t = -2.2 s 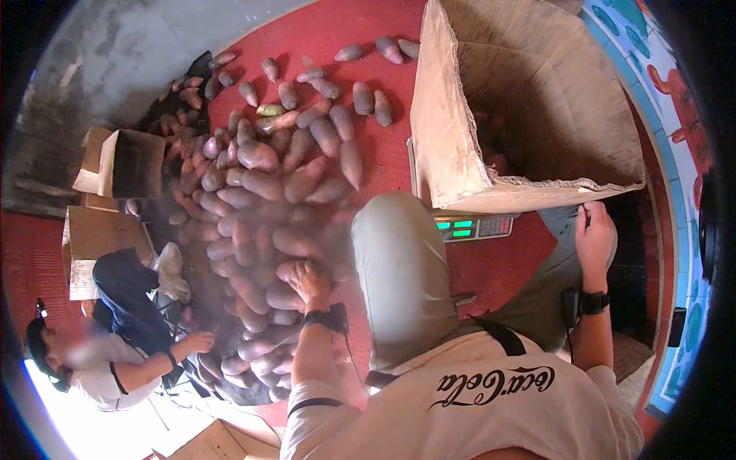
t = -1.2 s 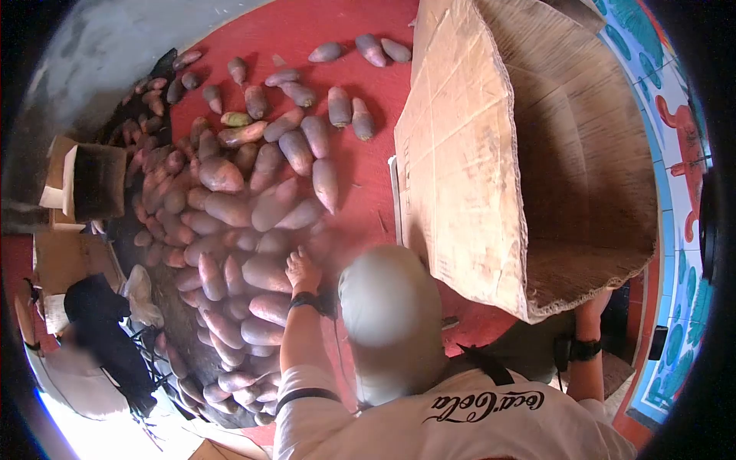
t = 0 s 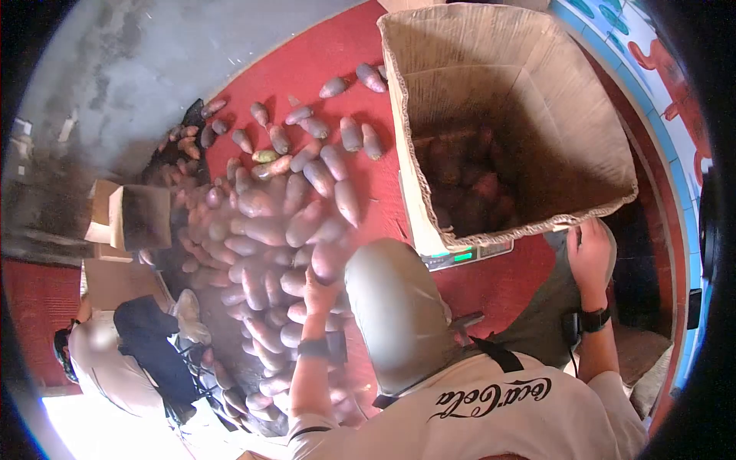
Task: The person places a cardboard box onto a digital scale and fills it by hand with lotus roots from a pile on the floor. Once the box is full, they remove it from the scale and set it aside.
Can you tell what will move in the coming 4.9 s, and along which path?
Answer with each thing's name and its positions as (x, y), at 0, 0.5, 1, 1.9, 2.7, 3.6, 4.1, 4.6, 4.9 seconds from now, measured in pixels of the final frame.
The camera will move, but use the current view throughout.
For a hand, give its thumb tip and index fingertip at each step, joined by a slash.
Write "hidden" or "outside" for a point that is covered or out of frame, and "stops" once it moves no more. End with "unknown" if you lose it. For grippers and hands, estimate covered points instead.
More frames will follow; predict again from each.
plump pinkish lotus root: (328, 260) (281, 251) (561, 220) hidden hidden hidden hidden hidden hidden
left hand: (340, 281)/(310, 264) (331, 274)/(242, 244) (562, 246)/(455, 132) (548, 218)/(559, 180) (312, 281)/(317, 263) (299, 296)/(296, 291) (318, 319)/(307, 313) (329, 324)/(306, 313) (330, 323)/(302, 309)
right hand: (575, 228)/(579, 224) (582, 232)/(587, 227) (587, 236)/(592, 232) (588, 234)/(591, 231) (585, 234)/(590, 230) (583, 235)/(587, 231) (578, 232)/(582, 230) (572, 230)/(576, 228) (570, 231)/(574, 227)

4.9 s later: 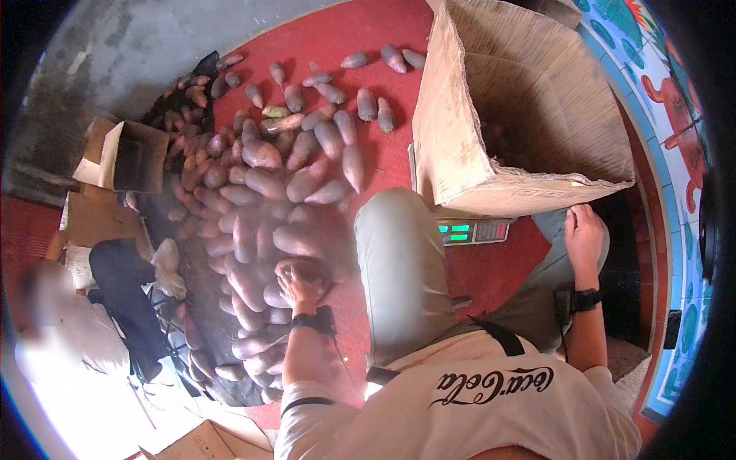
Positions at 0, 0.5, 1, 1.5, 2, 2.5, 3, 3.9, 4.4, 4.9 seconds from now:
oblong brownish lotus root: hidden hidden hidden hidden hidden (344, 321) (344, 321) (343, 317) (333, 305) (336, 197)
thick purplish lotus root: (302, 273) (306, 269) hidden hidden hidden hidden (328, 292) (328, 292) (328, 292) hidden
left hand: (320, 283)/(292, 266) (310, 283)/(293, 255) (317, 299)/(312, 268) (347, 312)/(331, 291) (354, 304)/(339, 291) (325, 298)/(306, 293) (335, 321)/(318, 327) (354, 318)/(341, 319) (343, 327)/(328, 310) (334, 241)/(319, 210)

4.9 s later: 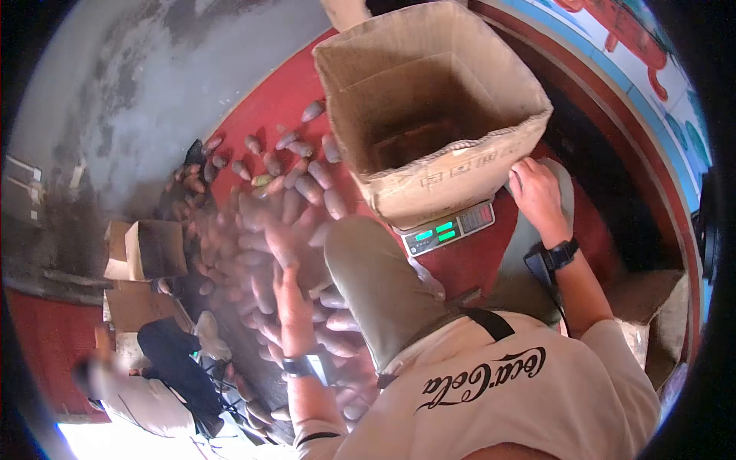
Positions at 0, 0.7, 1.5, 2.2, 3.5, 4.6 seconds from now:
oblong brownish lotus root: (281, 240) (430, 120) hidden hidden hidden hidden
left hand: (303, 272)/(288, 253) (418, 140)/(387, 101) (345, 207)/(320, 186) (312, 276)/(308, 273) (308, 272)/(299, 269) (355, 304)/(342, 293)

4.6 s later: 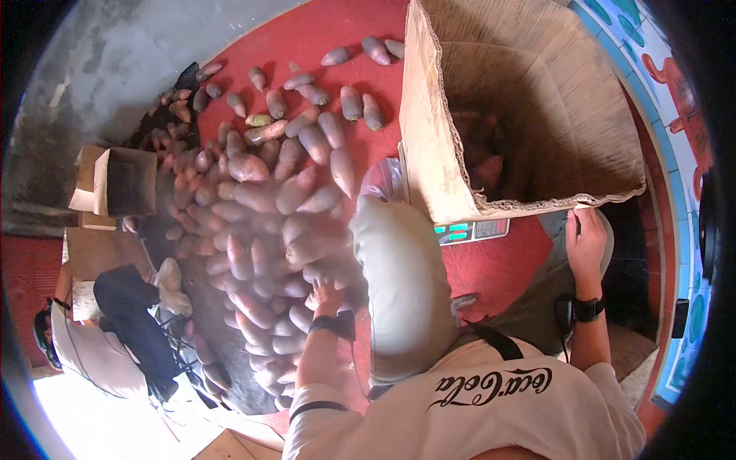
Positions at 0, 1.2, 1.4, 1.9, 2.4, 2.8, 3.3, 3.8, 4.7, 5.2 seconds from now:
long pink-tipped lotus root: (296, 190) (296, 190) (296, 187) (301, 195) (311, 227) (277, 153) (508, 141) (492, 138) hidden hidden
left hand: (345, 289)/(331, 273) (297, 208)/(280, 190) (302, 206)/(279, 191) (316, 217)/(292, 205) (313, 267)/(311, 239) (271, 206)/(259, 174) (545, 178)/(519, 89) (548, 151)/(513, 73) (187, 165)/(161, 155) (269, 225)/(262, 213)
right hand: (574, 213)/(575, 211) (573, 234)/(583, 220) (572, 245)/(581, 231) (569, 234)/(575, 223) (571, 215)/(576, 213) (577, 218)/(581, 220) (584, 224)/(585, 224) (583, 220)/(584, 222) (578, 219)/(581, 220) (578, 234)/(580, 235)

